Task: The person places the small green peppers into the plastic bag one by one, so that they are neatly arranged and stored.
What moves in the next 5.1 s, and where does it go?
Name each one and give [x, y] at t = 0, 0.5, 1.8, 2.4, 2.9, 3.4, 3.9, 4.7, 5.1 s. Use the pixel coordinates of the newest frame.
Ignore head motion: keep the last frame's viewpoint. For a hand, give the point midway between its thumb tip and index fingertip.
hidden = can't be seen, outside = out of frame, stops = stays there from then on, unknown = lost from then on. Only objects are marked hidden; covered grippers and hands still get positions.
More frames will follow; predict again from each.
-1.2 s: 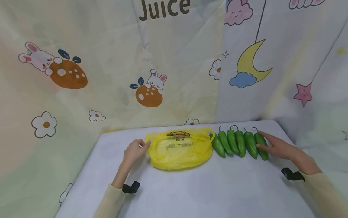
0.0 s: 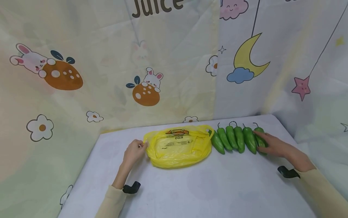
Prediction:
small green pepper: [261, 140] [261, 139] [261, 138] [263, 136] [263, 134] [260, 129] [251, 127] [236, 126] [226, 126]
right hand: [259, 141] [259, 141] [260, 140] [263, 138] [261, 136] [258, 131] [250, 129] [234, 128] [224, 128]

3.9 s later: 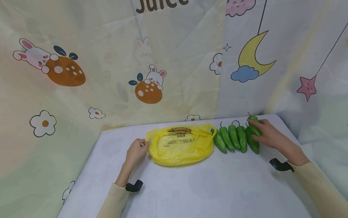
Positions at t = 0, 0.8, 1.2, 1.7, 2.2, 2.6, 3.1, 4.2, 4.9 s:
small green pepper: [254, 127] [239, 125] [230, 125] [213, 124] [194, 124] [183, 133] [174, 138] [172, 141] [172, 142]
right hand: [253, 128] [237, 128] [227, 128] [210, 128] [191, 128] [180, 135] [171, 140] [168, 143] [165, 143]

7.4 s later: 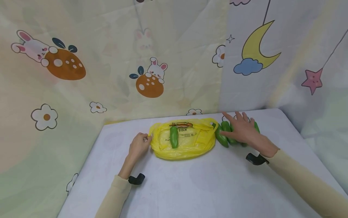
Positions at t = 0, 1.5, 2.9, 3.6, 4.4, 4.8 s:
small green pepper: [255, 130] [255, 134] [257, 129] [250, 123] [233, 121] [221, 122]
right hand: [224, 123] [252, 132] [254, 129] [247, 124] [229, 123] [217, 124]

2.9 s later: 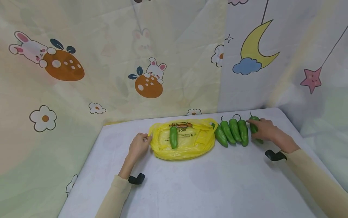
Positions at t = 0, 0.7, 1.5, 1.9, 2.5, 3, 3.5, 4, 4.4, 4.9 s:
small green pepper: [256, 129] [250, 123] [232, 121] [221, 122] [202, 125] [194, 123] [188, 125] [185, 134] stops
right hand: [253, 129] [247, 123] [228, 122] [217, 124] [199, 127] [191, 125] [185, 127] [181, 134] stops

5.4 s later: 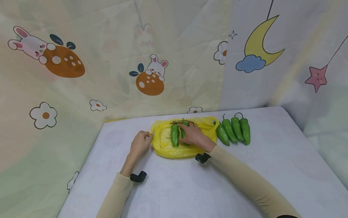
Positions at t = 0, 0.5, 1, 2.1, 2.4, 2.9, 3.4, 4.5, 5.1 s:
right hand: [180, 132] [182, 131] [186, 128] [210, 120] [217, 118] [229, 119] [241, 124] [245, 130] [247, 131]

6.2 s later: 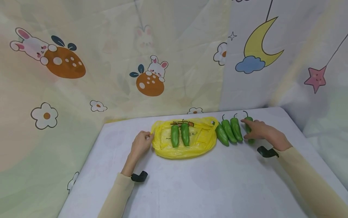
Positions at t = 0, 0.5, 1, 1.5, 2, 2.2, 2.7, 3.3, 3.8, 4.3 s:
small green pepper: [250, 129] [248, 127] [244, 125] [235, 123] [224, 118] [219, 118] [205, 119] [197, 126] [193, 132] [195, 132]
right hand: [246, 130] [244, 128] [240, 126] [230, 122] [218, 118] [214, 119] [200, 122] [192, 127] [190, 132] [192, 133]

